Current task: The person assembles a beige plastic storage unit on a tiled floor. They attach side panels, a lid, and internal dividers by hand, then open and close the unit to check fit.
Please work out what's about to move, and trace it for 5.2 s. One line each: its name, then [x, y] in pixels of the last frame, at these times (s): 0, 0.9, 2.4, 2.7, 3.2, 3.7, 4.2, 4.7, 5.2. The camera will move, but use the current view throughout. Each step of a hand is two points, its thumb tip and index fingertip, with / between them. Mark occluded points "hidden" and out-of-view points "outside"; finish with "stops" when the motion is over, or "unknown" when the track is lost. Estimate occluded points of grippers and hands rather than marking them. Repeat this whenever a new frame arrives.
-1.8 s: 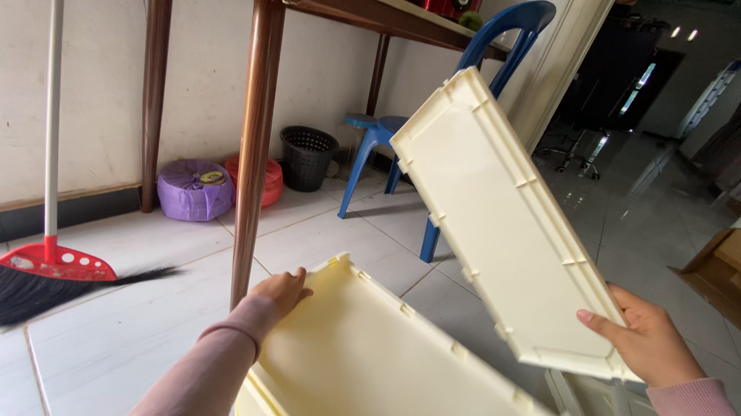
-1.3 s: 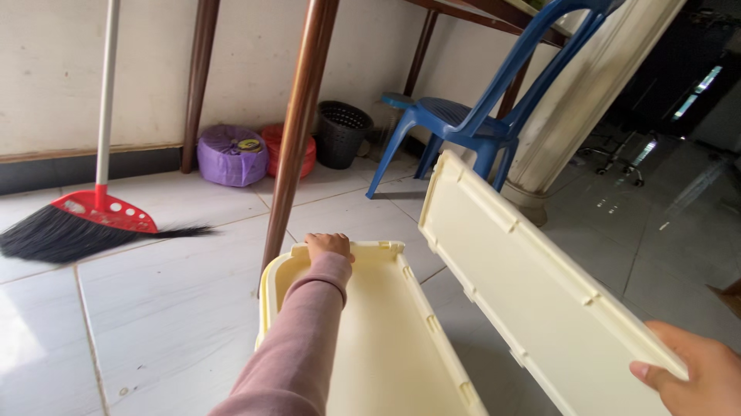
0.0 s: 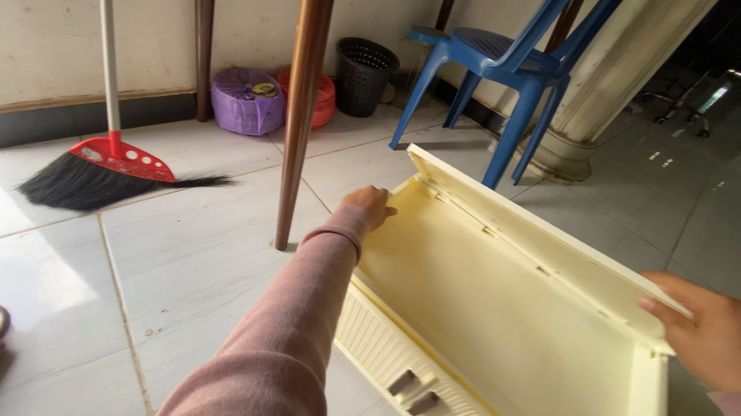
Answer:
beige wheeled storage box: [486, 318] [466, 334] [337, 293] [337, 293] [337, 293] [341, 279] [345, 281] [339, 277] [346, 278]
long beige plastic panel: [544, 243] [399, 232] [373, 218] [392, 213] [391, 213] [389, 217] [387, 221] [378, 220] [379, 226]
left hand: [396, 213]/[382, 204] [362, 200]/[362, 214] [331, 170]/[330, 180] [333, 182]/[319, 196] [326, 236]/[291, 210] [326, 251]/[288, 213] [325, 260]/[290, 209] [321, 259]/[288, 215] [318, 256]/[285, 214]
right hand: [634, 296]/[622, 276] [577, 331]/[579, 318] [387, 288]/[382, 286] [395, 279]/[392, 280] [386, 290]/[390, 273] [384, 303]/[394, 285] [398, 281]/[419, 273] [344, 208]/[361, 206] [388, 241]/[405, 235]

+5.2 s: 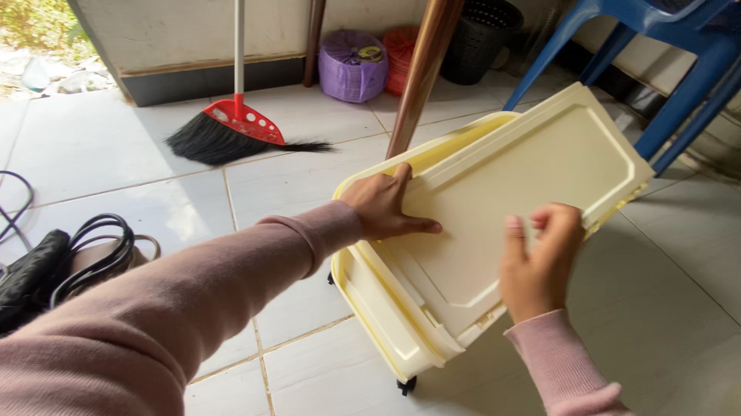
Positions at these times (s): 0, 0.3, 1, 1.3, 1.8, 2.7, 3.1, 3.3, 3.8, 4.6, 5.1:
beige wheeled storage box: [463, 260] [468, 256] [502, 271] [498, 271] [492, 273] [493, 279] [505, 277] [507, 280] [515, 276] [516, 282] [504, 276]
long beige plastic panel: [509, 208] [498, 198] [519, 236] [509, 235] [519, 235] [493, 246] [514, 233] [506, 238] [511, 246] [497, 251] [479, 252]
left hand: [436, 233]/[400, 184] [411, 213]/[386, 158] [441, 201]/[398, 174] [443, 197]/[395, 175] [446, 201]/[397, 178] [450, 184]/[402, 188] [530, 166]/[480, 188] [524, 168]/[480, 189] [511, 169]/[476, 190] [517, 182]/[478, 197] [599, 226]/[546, 200]
right hand: [517, 226]/[540, 222] [540, 276]/[542, 249] [579, 276]/[580, 292] [528, 179]/[540, 198] [507, 192]/[517, 198] [629, 239]/[629, 243] [663, 283]/[661, 283] [687, 223]/[696, 221] [564, 219]/[584, 213] outside outside

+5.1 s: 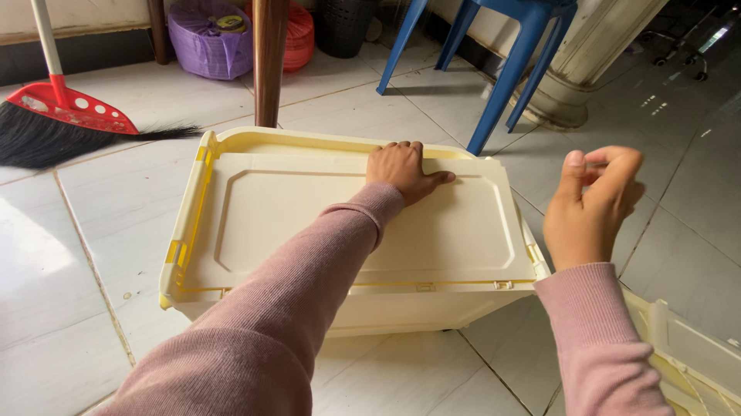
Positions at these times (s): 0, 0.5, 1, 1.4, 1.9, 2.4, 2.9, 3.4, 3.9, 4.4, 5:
beige wheeled storage box: [359, 243] [356, 245] [370, 249] [368, 256] [473, 246] stops
long beige plastic panel: [359, 223] [358, 230] [371, 228] [377, 217] [448, 196] [507, 214] [541, 207] [569, 205] [544, 200] [458, 164] [458, 164]
small beige panel with tabs: [697, 349] [697, 349] [697, 349] [697, 349] [697, 349] [697, 349] [697, 349] [697, 349] [697, 349] [697, 349] [728, 361]
left hand: [456, 182]/[414, 163] [452, 184]/[410, 166] [418, 172]/[382, 177] [331, 157]/[299, 157] [416, 130]/[388, 126] [508, 207]/[471, 182] [602, 170]/[575, 167] [361, 233]/[358, 185] [391, 107]/[427, 152] [426, 178]/[376, 111] [682, 369]/[681, 283]
right hand: [570, 166]/[587, 170] [521, 166]/[542, 163] [536, 221]/[529, 210] [526, 245]/[533, 221] [595, 244]/[586, 217] [610, 270]/[610, 251] [561, 238]/[594, 219] [496, 238]/[526, 143] [480, 198]/[484, 127] [488, 269]/[492, 228] outside

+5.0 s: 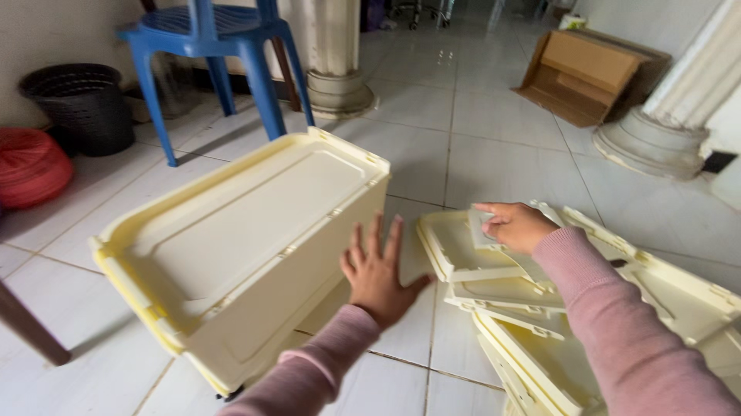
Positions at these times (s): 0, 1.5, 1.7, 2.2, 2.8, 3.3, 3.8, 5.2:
beige wheeled storage box: [255, 260] [255, 260] [255, 260] [255, 260] [255, 260] [258, 301] [249, 325] [249, 325]
small beige panel with tabs: [509, 229] [526, 214] [520, 199] [483, 165] [233, 238] [270, 242] [218, 263] [201, 305]
left hand: [430, 281]/[394, 219] [482, 238]/[470, 237] [478, 227]/[469, 221] [400, 193]/[401, 181] [141, 306]/[148, 287] [72, 415]/[60, 336] [32, 338]/[21, 306] [105, 341]/[129, 318]
right hand: [484, 232]/[475, 209] [572, 225]/[588, 224] [572, 221]/[576, 218] [530, 196]/[527, 187] [311, 250]/[318, 232] [325, 264]/[330, 251] [292, 268]/[301, 261] [300, 335]/[314, 322]

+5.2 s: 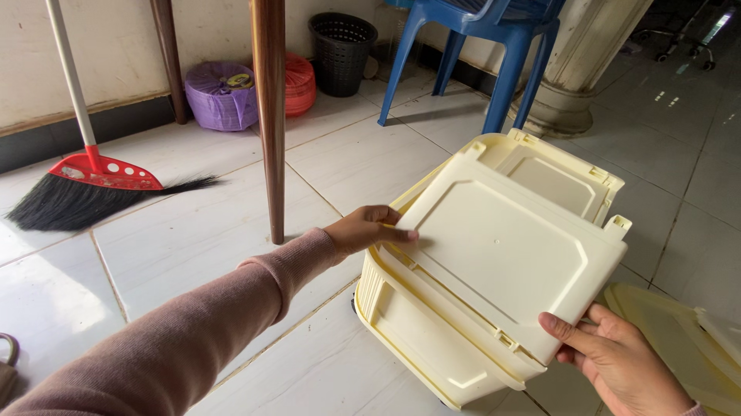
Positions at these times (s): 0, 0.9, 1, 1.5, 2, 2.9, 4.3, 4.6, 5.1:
beige wheeled storage box: [475, 289] [475, 289] [475, 289] [475, 289] [475, 289] [475, 289] [475, 289] [444, 249] [428, 245]
small beige panel with tabs: [505, 248] [486, 241] [485, 241] [473, 260] [459, 256] [492, 256] [292, 165] [256, 106] [256, 106]
left hand: [419, 237]/[408, 228] [424, 208]/[407, 206] [424, 208]/[406, 208] [399, 221]/[407, 219] [401, 229]/[408, 223] [409, 232]/[412, 201] [248, 103]/[259, 101] [466, 171]/[455, 97] [335, 130]/[343, 59]
right hand: [549, 313]/[545, 309] [566, 198]/[579, 192] [564, 209]/[577, 202] [491, 206]/[505, 195] [439, 129]/[437, 121] [468, 200]/[478, 183] [393, 283]/[386, 235] [512, 259]/[522, 217] [502, 283]/[512, 255]

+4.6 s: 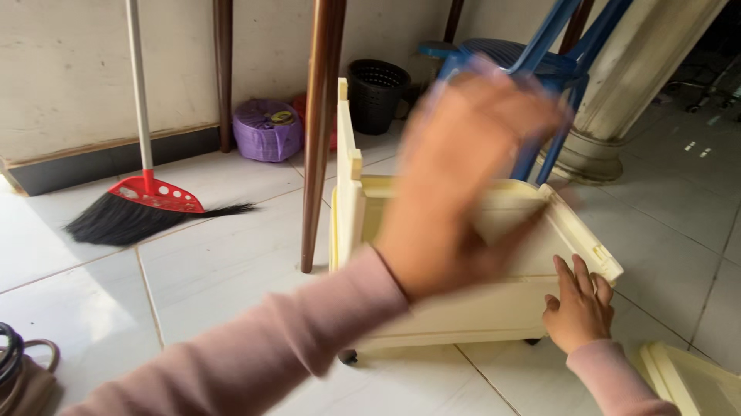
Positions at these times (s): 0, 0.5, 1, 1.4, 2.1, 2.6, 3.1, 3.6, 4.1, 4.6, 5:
beige wheeled storage box: [475, 283] [459, 278] [447, 285] [447, 276] [396, 244] stops
small beige panel with tabs: [348, 179] [348, 179] [353, 153] [357, 187] [353, 192] [353, 192] hidden hidden hidden hidden hidden
left hand: [514, 215]/[509, 155] [388, 169]/[402, 112] [347, 153]/[354, 117] [389, 202]/[394, 180] [461, 277]/[441, 236] [694, 343]/[671, 306] outside outside outside outside outside
right hand: [544, 298]/[556, 257] [536, 321]/[546, 294] [481, 349]/[495, 320] [475, 327]/[492, 305] [519, 337]/[526, 314] [655, 367]/[659, 361] outside outside outside outside outside

